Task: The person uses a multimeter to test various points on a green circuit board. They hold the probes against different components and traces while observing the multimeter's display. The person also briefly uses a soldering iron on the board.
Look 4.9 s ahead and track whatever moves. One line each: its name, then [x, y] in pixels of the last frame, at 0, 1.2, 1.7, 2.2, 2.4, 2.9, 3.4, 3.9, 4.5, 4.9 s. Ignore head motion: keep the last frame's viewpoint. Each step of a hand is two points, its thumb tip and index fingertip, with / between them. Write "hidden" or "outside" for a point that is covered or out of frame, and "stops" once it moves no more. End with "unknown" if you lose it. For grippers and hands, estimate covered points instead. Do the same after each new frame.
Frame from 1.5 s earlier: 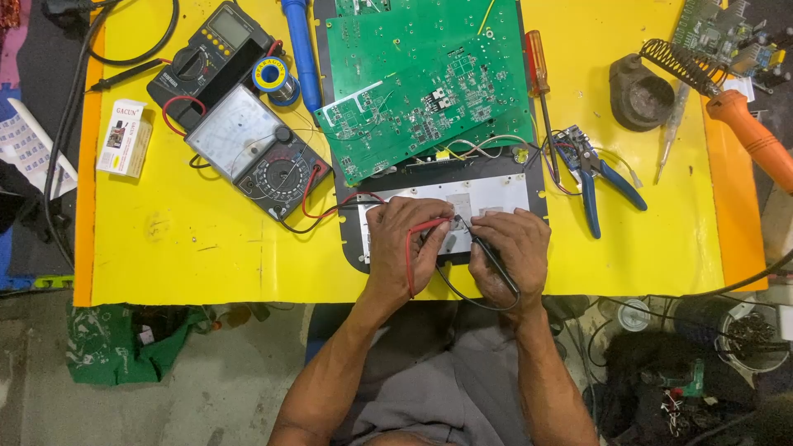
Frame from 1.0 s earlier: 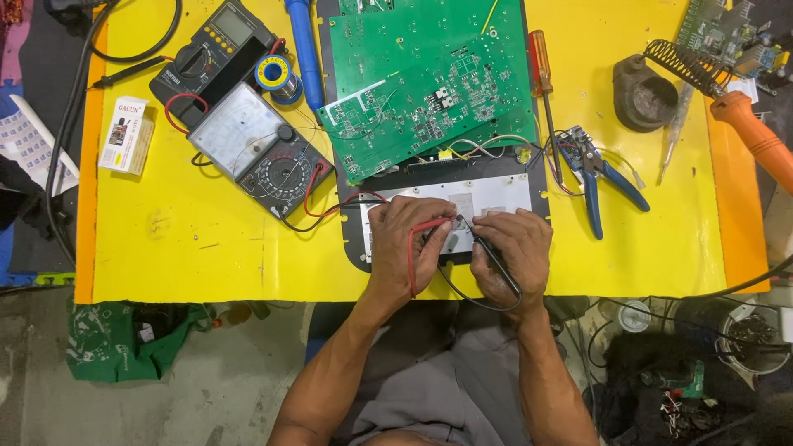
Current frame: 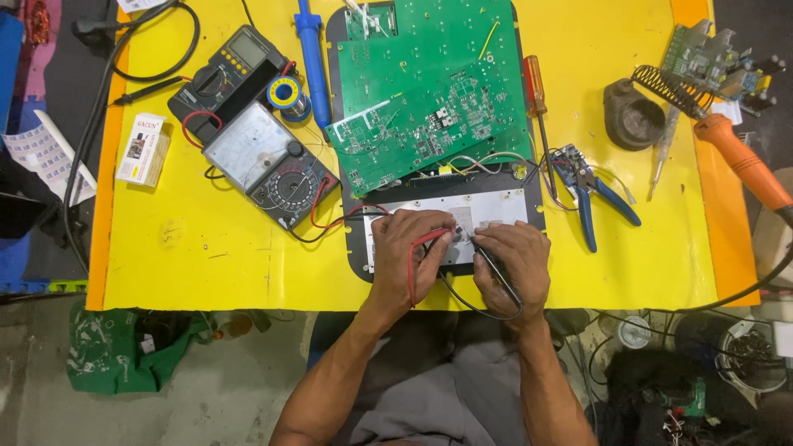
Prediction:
red multimeter probe: [432, 234] [372, 133] [376, 134] [375, 136] [374, 138] [377, 139] [383, 148] stops
black multimeter probe: [491, 264] [459, 156] [455, 157] [450, 156] [450, 157] [454, 160] [457, 168] stops
left hand: [450, 238]/[453, 221] [394, 127]/[391, 119] [394, 131]/[394, 123] [391, 132]/[393, 123] [390, 133]/[392, 123] [394, 134]/[393, 125] [401, 140]/[403, 130] stops
right hand: [475, 259]/[478, 242] [435, 147]/[434, 133] [434, 150]/[434, 137] [429, 151]/[431, 139] [431, 150]/[432, 138] [433, 151]/[434, 140] [439, 158]/[438, 147] [439, 156]/[440, 145] [437, 153]/[435, 141] [438, 153]/[437, 140]

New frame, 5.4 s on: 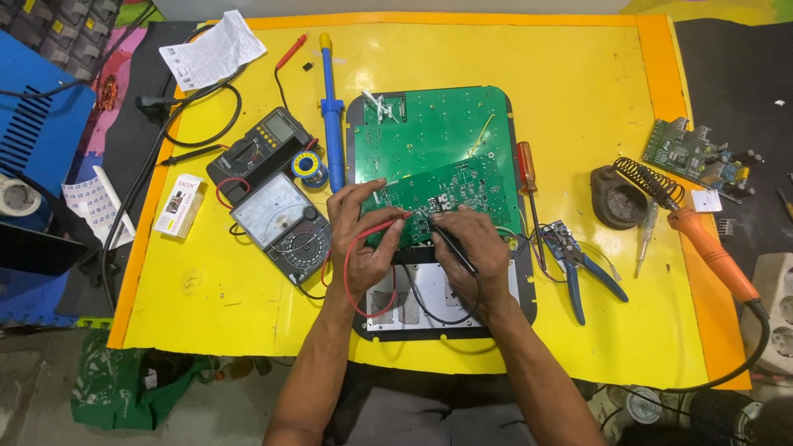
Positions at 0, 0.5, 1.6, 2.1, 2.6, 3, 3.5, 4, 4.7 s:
black multimeter probe: [452, 248] [450, 249] [486, 269] stops
orange soldering iron: [698, 233] [698, 233] [699, 242] [561, 302] [479, 286] [475, 283] [479, 281] [480, 280] [642, 287]
right hand: [432, 234]/[433, 224] [430, 233]/[431, 223] [704, 250]/[702, 226] [550, 285]/[563, 278] [462, 282]/[468, 267] [460, 279]/[465, 264] [467, 278]/[474, 259] [468, 278]/[476, 258] [639, 273]/[649, 265]

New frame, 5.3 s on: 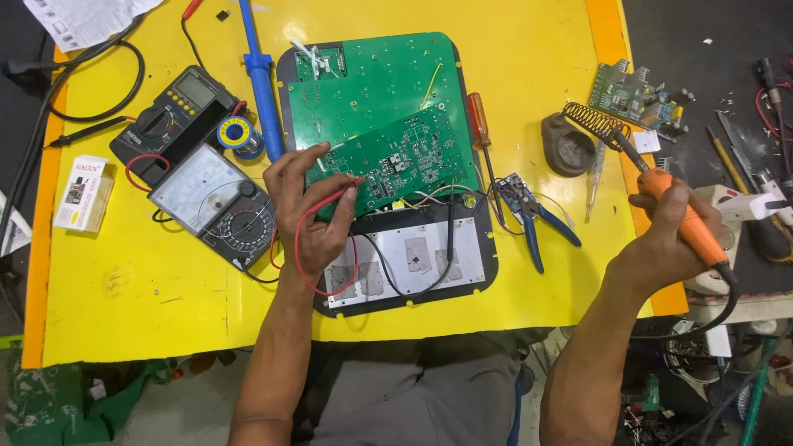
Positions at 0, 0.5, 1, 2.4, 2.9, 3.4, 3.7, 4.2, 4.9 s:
black multimeter probe: [451, 229] [451, 229] [471, 243] [409, 206] stops
orange soldering iron: [673, 207] [646, 172] stops
right hand: [681, 187]/[680, 185] [488, 232]/[480, 218] [452, 229]/[457, 223] [389, 198]/[391, 192] stops

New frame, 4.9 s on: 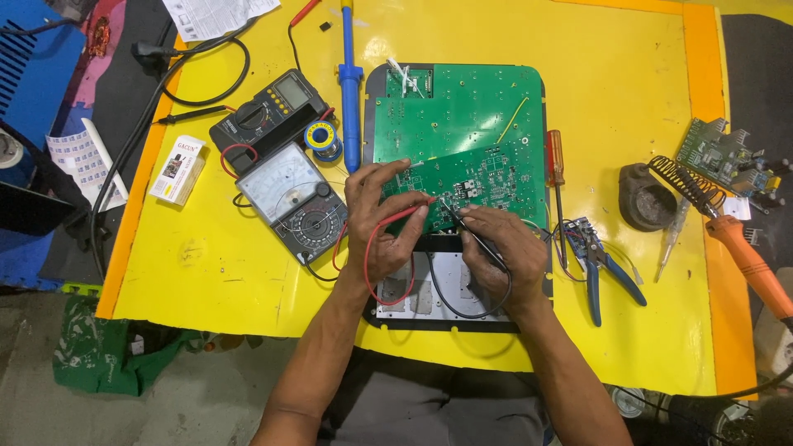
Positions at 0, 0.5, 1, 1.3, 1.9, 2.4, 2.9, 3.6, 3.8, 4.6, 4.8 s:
red multimeter probe: [410, 209] [398, 205] [399, 205] [404, 208] [406, 208] [406, 208] [407, 208] [403, 208] [396, 205] [392, 204] [388, 204]
left hand: [426, 206]/[428, 198] [414, 203]/[418, 198] [417, 203]/[419, 198] [423, 203]/[424, 198] [424, 204]/[426, 198] [423, 204]/[425, 198] [423, 204]/[426, 198] [420, 204]/[424, 195] [414, 202]/[418, 194] [406, 202]/[413, 196] [398, 201]/[408, 196]

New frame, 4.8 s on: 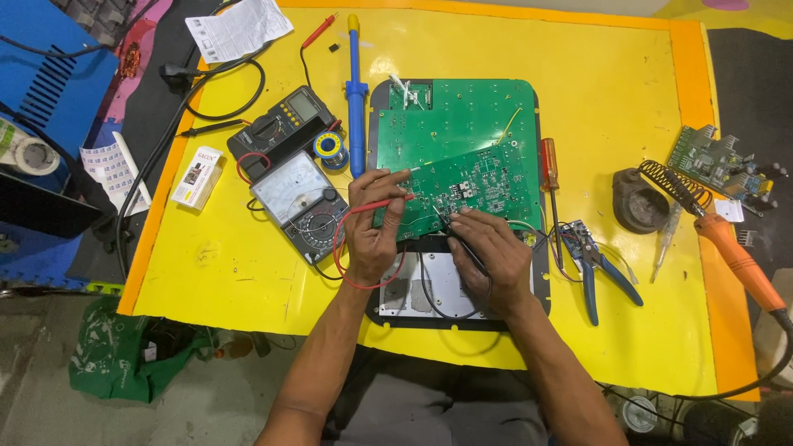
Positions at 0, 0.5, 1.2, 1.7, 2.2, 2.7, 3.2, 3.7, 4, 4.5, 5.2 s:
red multimeter probe: [388, 202] [364, 194] [366, 194] [365, 200] [350, 215] [356, 215] [358, 218] stops
black multimeter probe: [463, 243] [457, 258] [467, 256] [464, 253] [437, 265] [441, 261] [428, 269] stops
left hand: [397, 199]/[407, 195] [370, 195]/[380, 189] [374, 193]/[384, 186] [378, 198]/[388, 201] [366, 223]/[373, 231] [375, 226]/[382, 227] stops
right hand: [448, 238]/[448, 227] [440, 253]/[435, 245] [446, 252]/[445, 240] [447, 248]/[446, 235] [418, 263]/[414, 251] [422, 258]/[420, 246] [414, 273]/[413, 261] stops

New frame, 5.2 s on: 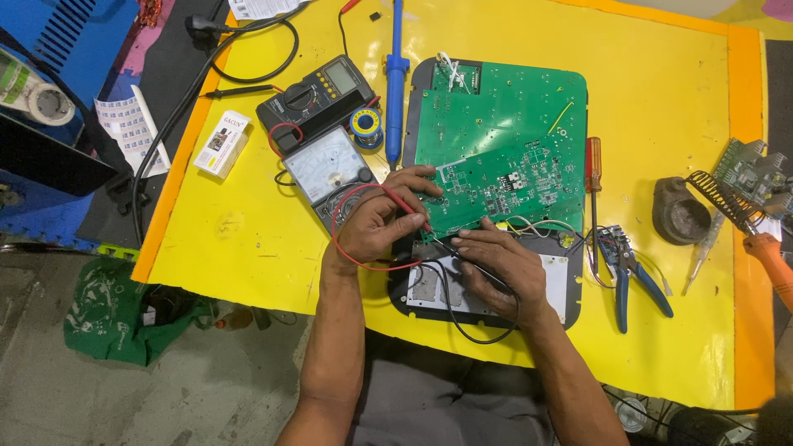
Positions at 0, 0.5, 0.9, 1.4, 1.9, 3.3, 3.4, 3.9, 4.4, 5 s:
red multimeter probe: [406, 207] [408, 205] [414, 204] [418, 199] [423, 208] stops
black multimeter probe: [475, 264] [490, 271] [509, 253] [518, 260] [499, 265] stops
left hand: [426, 217]/[429, 221] [428, 217]/[432, 220] [435, 211]/[441, 208] [437, 201]/[444, 198] [444, 219]/[447, 217] stops
right hand: [462, 265]/[458, 253] [474, 267]/[470, 258] [495, 247]/[492, 238] [501, 249]/[502, 239] [476, 257]/[477, 246] stops

